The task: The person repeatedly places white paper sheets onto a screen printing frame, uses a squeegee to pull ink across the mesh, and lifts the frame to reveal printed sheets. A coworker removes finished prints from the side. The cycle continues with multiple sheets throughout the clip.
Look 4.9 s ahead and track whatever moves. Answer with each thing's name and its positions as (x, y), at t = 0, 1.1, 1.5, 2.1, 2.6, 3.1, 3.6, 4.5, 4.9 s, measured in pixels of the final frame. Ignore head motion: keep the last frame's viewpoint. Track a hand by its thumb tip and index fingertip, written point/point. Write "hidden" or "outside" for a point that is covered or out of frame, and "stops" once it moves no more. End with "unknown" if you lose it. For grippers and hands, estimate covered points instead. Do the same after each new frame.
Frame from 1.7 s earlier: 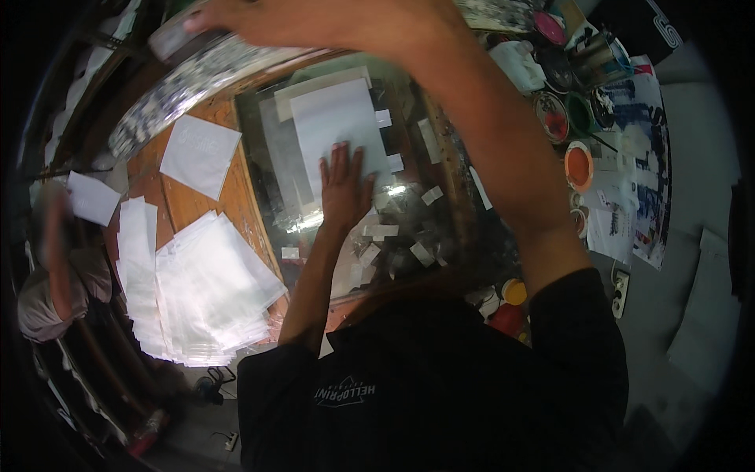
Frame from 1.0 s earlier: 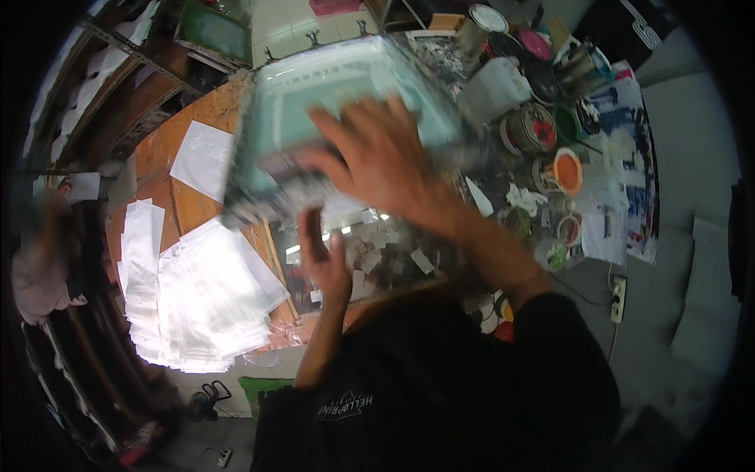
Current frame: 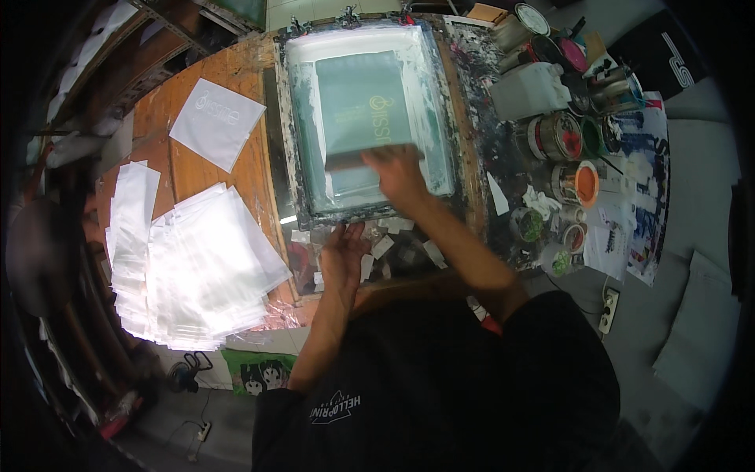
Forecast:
screen printing frame: (366, 124) (362, 27) (358, 1) (371, 8) (365, 9) (359, 18) (369, 14) (370, 119) (370, 119)
wooden squeegee: (373, 156) outside outside outside outside outside outside (370, 166) (358, 98)
white sheet: hidden (367, 142) (254, 165) (158, 235) stops
white sheet: hidden hidden hidden hidden (230, 230) (366, 131) (375, 134) hidden hidden
left hand: (339, 228)/(347, 221) (326, 102)/(320, 92) (195, 186)/(198, 185) (200, 289)/(181, 296) (251, 252)/(224, 249) (384, 171)/(364, 144) (386, 185)/(367, 161) (333, 214)/(345, 219) (335, 215)/(344, 219)
right hand: (381, 169)/(365, 154) outside outside outside outside outside outside (376, 175)/(353, 146) (363, 104)/(345, 78)

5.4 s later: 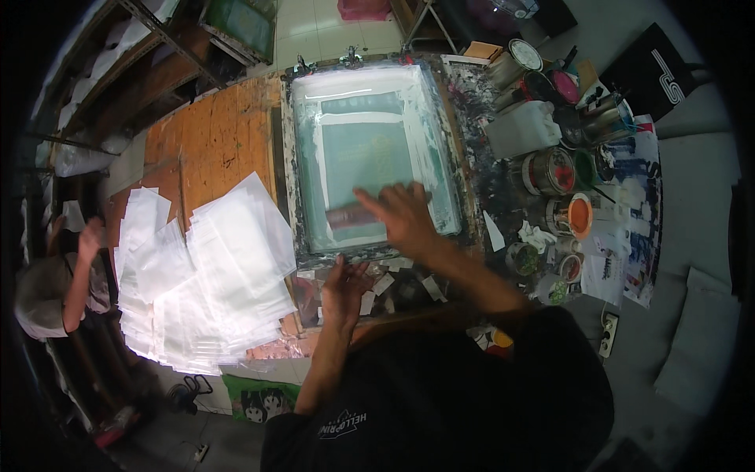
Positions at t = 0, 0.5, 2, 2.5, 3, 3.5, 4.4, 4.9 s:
screen printing frame: (373, 160) (373, 110) (379, 69) (393, 101) (367, 161) (367, 161) (372, 128) (324, 67)
wooden squeegee: (375, 211) (355, 85) (331, 21) (340, 69) (369, 105) (367, 155) (343, 111) hidden
white sheet: hidden (367, 186) (170, 199) stops
white sheet: hidden hidden (371, 174) (370, 177) hidden hidden (368, 191) (319, 172)
left hand: (336, 259)/(350, 256) (304, 144)/(303, 140) (386, 220)/(369, 198) (390, 231)/(375, 207) (336, 258)/(343, 253) (334, 261)/(345, 257) (297, 158)/(297, 144) (254, 164)/(255, 162)
right hand: (380, 217)/(358, 191) (323, 97)/(344, 50) (365, 10)/(381, 31) (319, 87)/(347, 62) (373, 112)/(363, 102) (374, 166)/(357, 155) (325, 115)/(358, 92) (345, 8)/(387, 28)

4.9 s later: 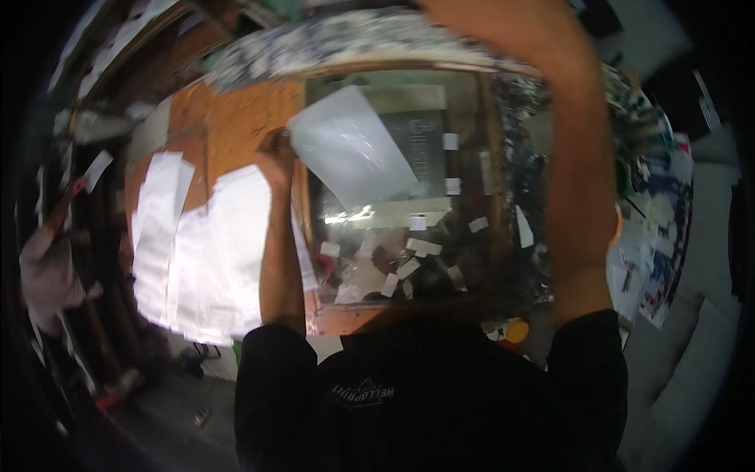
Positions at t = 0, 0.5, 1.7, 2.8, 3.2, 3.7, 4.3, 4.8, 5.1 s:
screen printing frame: (377, 38) (408, 48) (426, 61) (423, 153) (406, 141) (406, 141) (428, 134) (446, 62) (386, 30)
wooden squeegee: hidden hidden hidden (416, 207) (408, 185) (403, 86) (431, 185) (400, 7) (399, 3)
white sheet: (353, 147) (177, 190) stops
white sheet: hidden (271, 225) (408, 146) hidden hidden hidden hidden (414, 161) (267, 155)
left hand: (285, 133)/(286, 132) (307, 241)/(280, 224) (431, 178)/(418, 150) (354, 245)/(369, 229) (363, 231)/(371, 235) (364, 232)/(375, 233) (363, 244)/(362, 236) (384, 120)/(378, 114) (216, 170)/(210, 166)
right hand: outside/(451, 5) outside outside/(411, 5) (406, 205)/(404, 179) (411, 191)/(395, 164) (405, 90)/(391, 64) (400, 206)/(405, 156) (414, 2)/outside outside

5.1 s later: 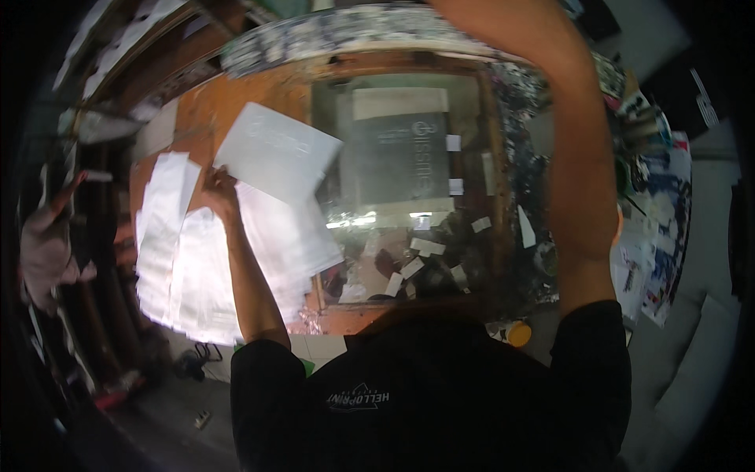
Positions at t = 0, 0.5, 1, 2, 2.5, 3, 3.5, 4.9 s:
screen printing frame: (395, 33) (415, 58) (444, 53) (413, 144) (413, 144) (432, 137) (424, 69) (434, 49)
wooden squeegee: (407, 9) (405, 2) outside (428, 89) (416, 189) (427, 201) (399, 28) (394, 1)
white sheet: (277, 153) (195, 153) stops
white sheet: hidden (382, 159) (426, 156) hidden hidden hidden (416, 163) (207, 162)
left hand: (227, 166)/(221, 162) (418, 188)/(411, 163) (422, 206)/(414, 181) (372, 240)/(383, 239) (371, 239)/(381, 232) (362, 239)/(368, 229) (372, 119)/(370, 109) (422, 211)/(411, 187)
right hand: outside (410, 10)/outside outside/(450, 22) (429, 95)/(421, 86) (421, 204)/(406, 186) (411, 211)/(414, 188) (395, 17)/(443, 36) outside/(444, 23)

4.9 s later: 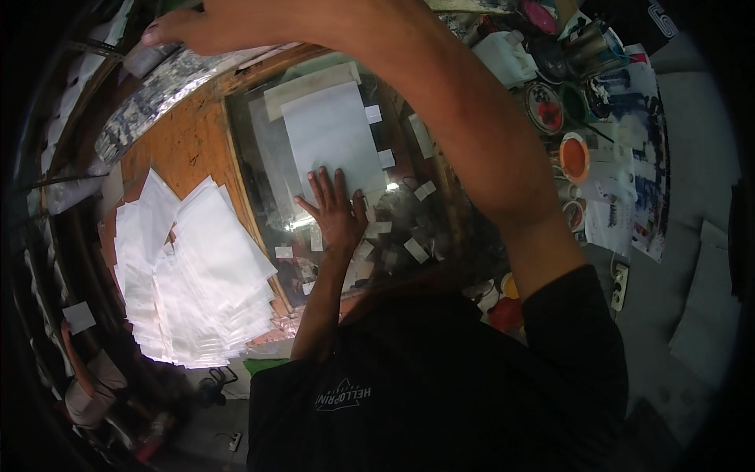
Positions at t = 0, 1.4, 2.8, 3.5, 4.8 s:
screen printing frame: (260, 41) (325, 129) (214, 44) (261, 44) (327, 128)
wooden squeegee: (171, 35) (314, 79) hidden hidden (324, 69)
white sheet: (333, 142) hidden (208, 185) (141, 262) (141, 262)
left hand: (357, 193)/(338, 173) (312, 231)/(319, 224) (191, 186)/(191, 182) (370, 167)/(359, 143) (313, 236)/(324, 230)
right hand: (199, 3)/(235, 19) (319, 80)/(297, 62) (171, 11)/outside (207, 11)/(245, 0) (326, 76)/(312, 68)

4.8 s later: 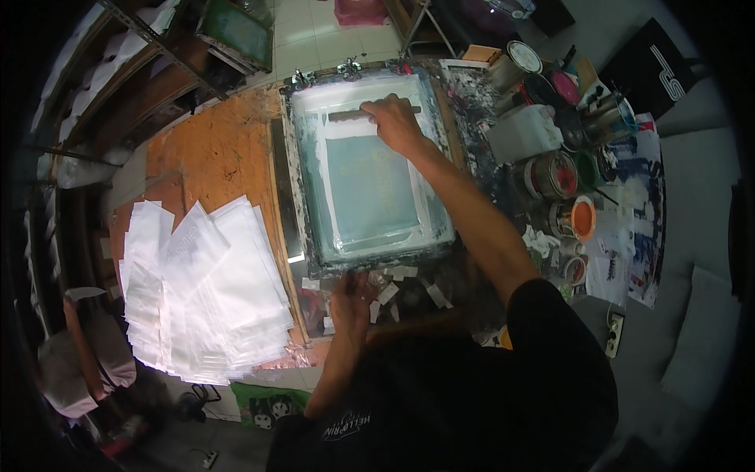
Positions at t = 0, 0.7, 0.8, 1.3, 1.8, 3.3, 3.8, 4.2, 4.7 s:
screen printing frame: (370, 170) (370, 170) (370, 170) (373, 138) (351, 83) (345, 79) (376, 171) (368, 168) (368, 168)
wooden squeegee: (374, 113) (381, 246) (380, 242) (350, 152) (284, 53) (302, 59) (379, 225) (377, 214) (363, 113)
white sheet: hidden hidden hidden (386, 224) (357, 183) (154, 233) stops
left hand: (342, 271)/(351, 267) (342, 271)/(351, 265) (343, 272)/(351, 266) (301, 204)/(304, 179) (297, 165)/(296, 162) (389, 236)/(373, 214) (339, 269)/(347, 258) (339, 263)/(349, 263) (340, 265)/(348, 264)
right hand: (375, 121)/(363, 110) (387, 258)/(370, 243) (388, 255)/(369, 238) (327, 170)/(361, 137) (303, 43)/(357, 57) (318, 45)/(353, 60) (379, 224)/(369, 202) (381, 218)/(361, 198) (364, 118)/(348, 96)

